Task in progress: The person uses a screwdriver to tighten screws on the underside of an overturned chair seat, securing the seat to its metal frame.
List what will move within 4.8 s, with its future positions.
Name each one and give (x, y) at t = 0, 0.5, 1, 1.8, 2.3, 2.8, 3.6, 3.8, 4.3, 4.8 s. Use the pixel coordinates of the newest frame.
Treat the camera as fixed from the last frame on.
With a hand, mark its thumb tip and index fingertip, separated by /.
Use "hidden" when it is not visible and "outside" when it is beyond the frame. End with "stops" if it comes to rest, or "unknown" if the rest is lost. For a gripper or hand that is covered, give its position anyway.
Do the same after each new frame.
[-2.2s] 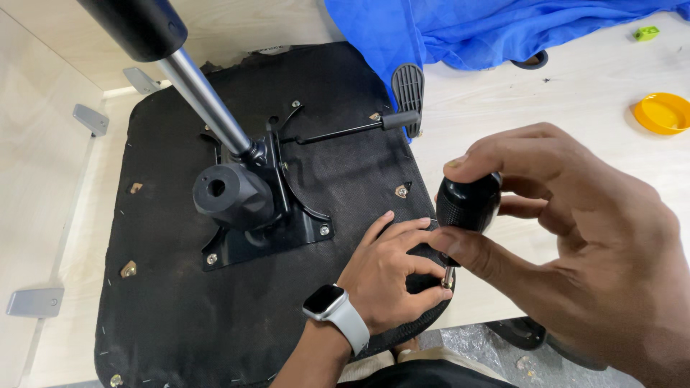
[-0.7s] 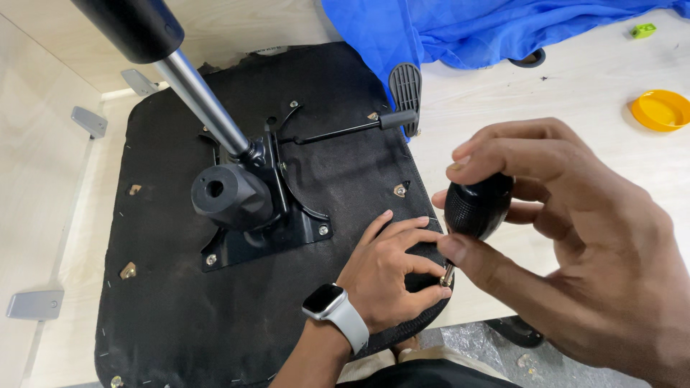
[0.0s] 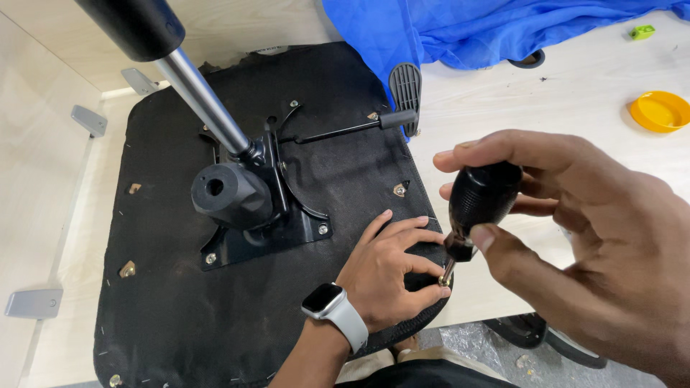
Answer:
black-handled screwdriver: (478, 210) (476, 217) (489, 207) (490, 203) (502, 210) (498, 207) (498, 212) (500, 212) (487, 207) (500, 210)
right hand: (488, 234)/(473, 156) (464, 241)/(459, 171) (501, 230)/(481, 141) (486, 230)/(487, 143) (515, 236)/(496, 164) (492, 233)/(489, 142) (489, 236)/(474, 166) (516, 237)/(496, 158) (473, 241)/(474, 148) (487, 240)/(486, 163)

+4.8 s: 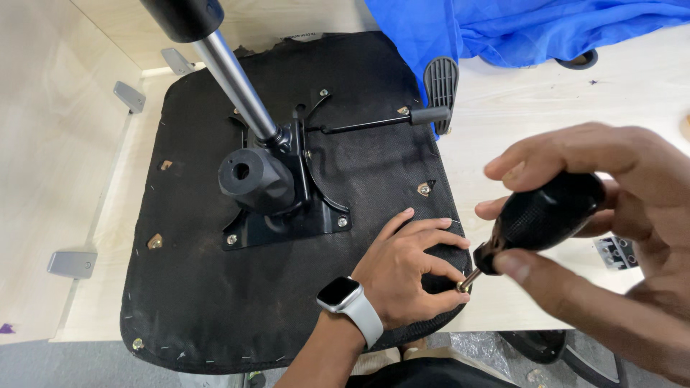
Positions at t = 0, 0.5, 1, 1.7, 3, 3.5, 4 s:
black-handled screwdriver: (534, 221) (519, 225) (537, 222) (524, 215) (545, 217) (545, 216) (559, 237)
right hand: (516, 251)/(524, 169) (513, 260)/(498, 177) (499, 253)/(511, 184) (521, 248)/(520, 160) (500, 253)/(516, 172) (545, 248)/(522, 169) (503, 276)/(515, 213)

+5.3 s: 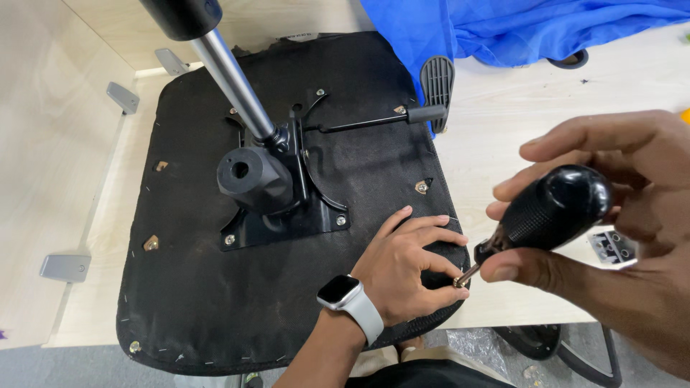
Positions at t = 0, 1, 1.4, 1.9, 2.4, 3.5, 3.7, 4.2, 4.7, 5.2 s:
black-handled screwdriver: (539, 218) (541, 220) (527, 219) (536, 216) (524, 212) (542, 225) (539, 218) (531, 218) (521, 212) (509, 204)
right hand: (495, 258)/(534, 154) (493, 258)/(512, 147) (506, 250)/(516, 163) (510, 247)/(523, 166) (504, 247)/(523, 155) (527, 253)/(539, 152) (526, 250)/(539, 142) (502, 248)/(521, 151) (495, 243)/(532, 143) (487, 237)/(518, 135)

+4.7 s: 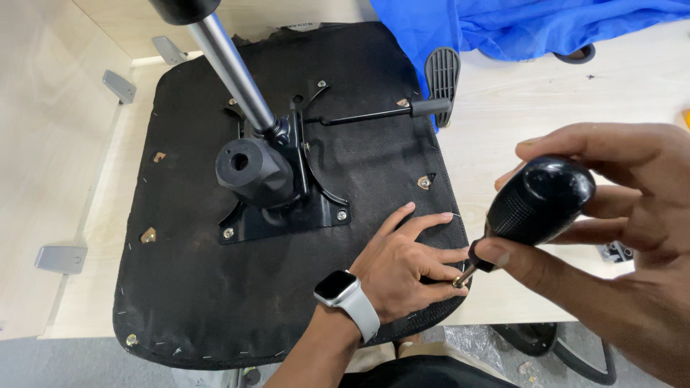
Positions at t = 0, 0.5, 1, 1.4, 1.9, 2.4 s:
black-handled screwdriver: (527, 211) (516, 202) (542, 194) (606, 181) (522, 178) (465, 215)
small metal screw: (458, 283) (458, 282) (458, 280) (456, 266) (417, 219) (407, 206)
left hand: (464, 298)/(461, 290) (467, 298)/(459, 292) (465, 295)/(461, 290) (461, 280)/(463, 279) (431, 229)/(435, 214) (423, 217)/(421, 205)
right hand: (499, 242)/(540, 141) (491, 235)/(527, 132) (518, 211)/(566, 109) (625, 146)/(601, 141) (472, 184)/(495, 146) (445, 235)/(466, 242)

